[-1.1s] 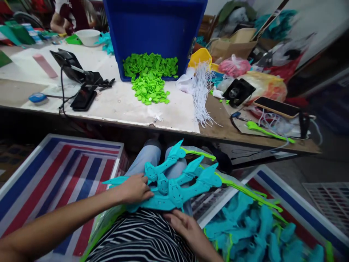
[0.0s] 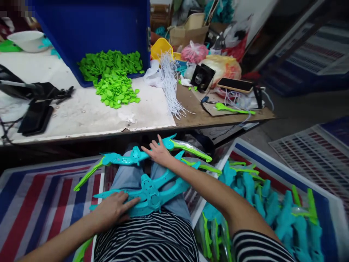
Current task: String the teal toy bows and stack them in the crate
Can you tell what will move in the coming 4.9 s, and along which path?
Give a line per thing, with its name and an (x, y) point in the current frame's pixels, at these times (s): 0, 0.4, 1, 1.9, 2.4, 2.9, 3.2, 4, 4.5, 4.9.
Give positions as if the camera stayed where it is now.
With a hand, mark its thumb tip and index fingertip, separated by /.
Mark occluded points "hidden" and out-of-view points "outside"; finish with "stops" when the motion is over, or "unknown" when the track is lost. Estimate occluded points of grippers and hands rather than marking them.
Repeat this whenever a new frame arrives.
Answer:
teal toy bow with green tips: (135, 156) (142, 153) (148, 152) (150, 152) (149, 152) (148, 154) (148, 154) (151, 154) stops
small green plastic cap: hidden hidden hidden (147, 117) (145, 127) (147, 151) (149, 152) (150, 151) hidden hidden
small green plastic cap: hidden hidden hidden hidden hidden hidden hidden hidden (137, 101) (146, 112)
left hand: (127, 223)/(137, 204) (135, 165)/(138, 151) (143, 159)/(144, 144) (152, 163)/(146, 145) (145, 149)/(146, 150) unknown
right hand: (150, 156)/(142, 148) (148, 182)/(149, 176) (138, 200)/(137, 202) (146, 112)/(146, 115) (146, 130)/(144, 128) (148, 152)/(144, 151) (148, 152)/(148, 148) (160, 180)/(162, 183) (136, 104)/(133, 101) (144, 110)/(146, 113)

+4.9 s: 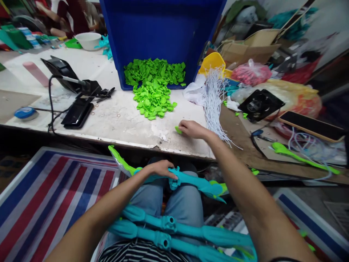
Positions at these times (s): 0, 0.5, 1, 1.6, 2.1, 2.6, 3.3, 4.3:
teal toy bow with green tips: (174, 178) (174, 178) (174, 180) (175, 181) (176, 180) (175, 176) (166, 175) (175, 181)
small green plastic cap: (178, 130) (179, 146) (180, 167) (175, 183) (175, 182) (171, 177) (166, 172) (175, 178)
left hand: (178, 180)/(172, 176) (177, 181)/(172, 175) (180, 175)/(170, 176) (181, 173)/(170, 177) (177, 183)/(171, 179) (175, 182)/(170, 174) (163, 184)/(173, 173) (256, 204)/(251, 208)
right hand: (178, 128)/(178, 131) (180, 129)/(186, 129) (181, 170)/(177, 162) (175, 188)/(171, 181) (174, 186)/(178, 174) (170, 184)/(175, 170) (226, 140)/(222, 142) (262, 214)/(255, 213)

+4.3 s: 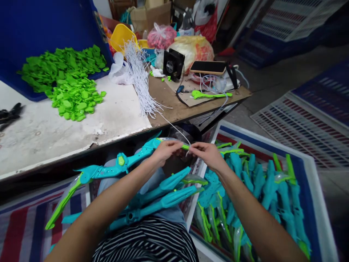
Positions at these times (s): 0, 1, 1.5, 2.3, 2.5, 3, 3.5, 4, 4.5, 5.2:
teal toy bow with green tips: (122, 163) (122, 163) (125, 165) (128, 159) (131, 160) (129, 160) (129, 159) (123, 162) (90, 179) (88, 182)
white string: (177, 130) (178, 131) (160, 155) (98, 209) (93, 194) (95, 179) (94, 179) (87, 182) (81, 187) (87, 189)
left hand: (184, 144)/(183, 149) (194, 157)/(195, 156) (127, 157)/(125, 162) (77, 200)/(91, 200) (50, 194)/(65, 193) (33, 175)/(42, 173) (33, 173)/(42, 172) (25, 172)/(40, 171) (23, 181)/(39, 178) (24, 179)/(25, 182)
right hand: (187, 149)/(188, 150) (196, 151)/(195, 152) (192, 154)/(198, 139) (112, 173)/(102, 165) (118, 166)/(109, 161) (119, 165)/(112, 161) (119, 165)/(112, 160) (109, 166)/(106, 163) (27, 180)/(43, 177) (15, 197)/(27, 199)

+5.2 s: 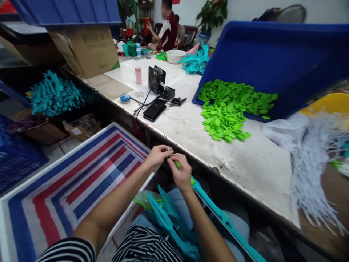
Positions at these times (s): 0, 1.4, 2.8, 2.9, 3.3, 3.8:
teal toy bow with green tips: (224, 218) (209, 206) (204, 199) (225, 224) (235, 228) (217, 194)
small green plastic cap: hidden hidden hidden (228, 222) (236, 223) (215, 193)
white string: (215, 218) (215, 200) (192, 187) (209, 217) (223, 254) (226, 245)
left hand: (174, 151)/(172, 152) (174, 151)/(175, 151) (178, 153)/(180, 153) (172, 155)/(175, 149) (192, 167)/(193, 166) (231, 191)/(235, 173)
right hand: (168, 159)/(167, 164) (175, 152)/(172, 150) unknown

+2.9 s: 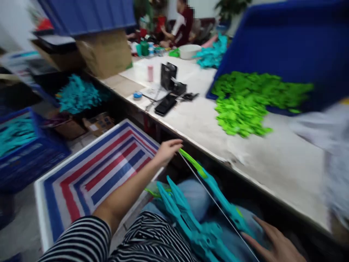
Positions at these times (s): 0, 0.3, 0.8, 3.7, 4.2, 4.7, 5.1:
teal toy bow with green tips: (237, 215) (246, 220) (226, 181) hidden hidden (140, 183) (143, 173)
teal toy bow with green tips: (210, 233) (210, 233) (210, 233) hidden hidden (205, 210) (206, 209)
small green plastic cap: (239, 213) (250, 216) (225, 181) hidden hidden (141, 178) hidden
white string: (219, 207) (234, 244) (235, 229) hidden hidden hidden hidden
left hand: (182, 147)/(185, 142) (202, 156)/(203, 156) (240, 176)/(246, 161) unknown

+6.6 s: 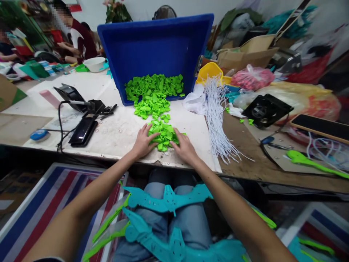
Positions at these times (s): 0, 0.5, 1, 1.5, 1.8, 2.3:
small green plastic cap: hidden (177, 144) (174, 169) (171, 219) (168, 231) (166, 198)
left hand: (157, 142)/(158, 135) (149, 129)/(149, 129) (180, 167)/(172, 164) (178, 220)/(179, 198) (171, 228)/(175, 208) (163, 191)/(165, 194)
right hand: (171, 141)/(171, 129) (178, 149)/(175, 145) (176, 170)/(173, 166) (172, 229)/(171, 221) (169, 239)/(165, 229) (166, 206)/(162, 198)

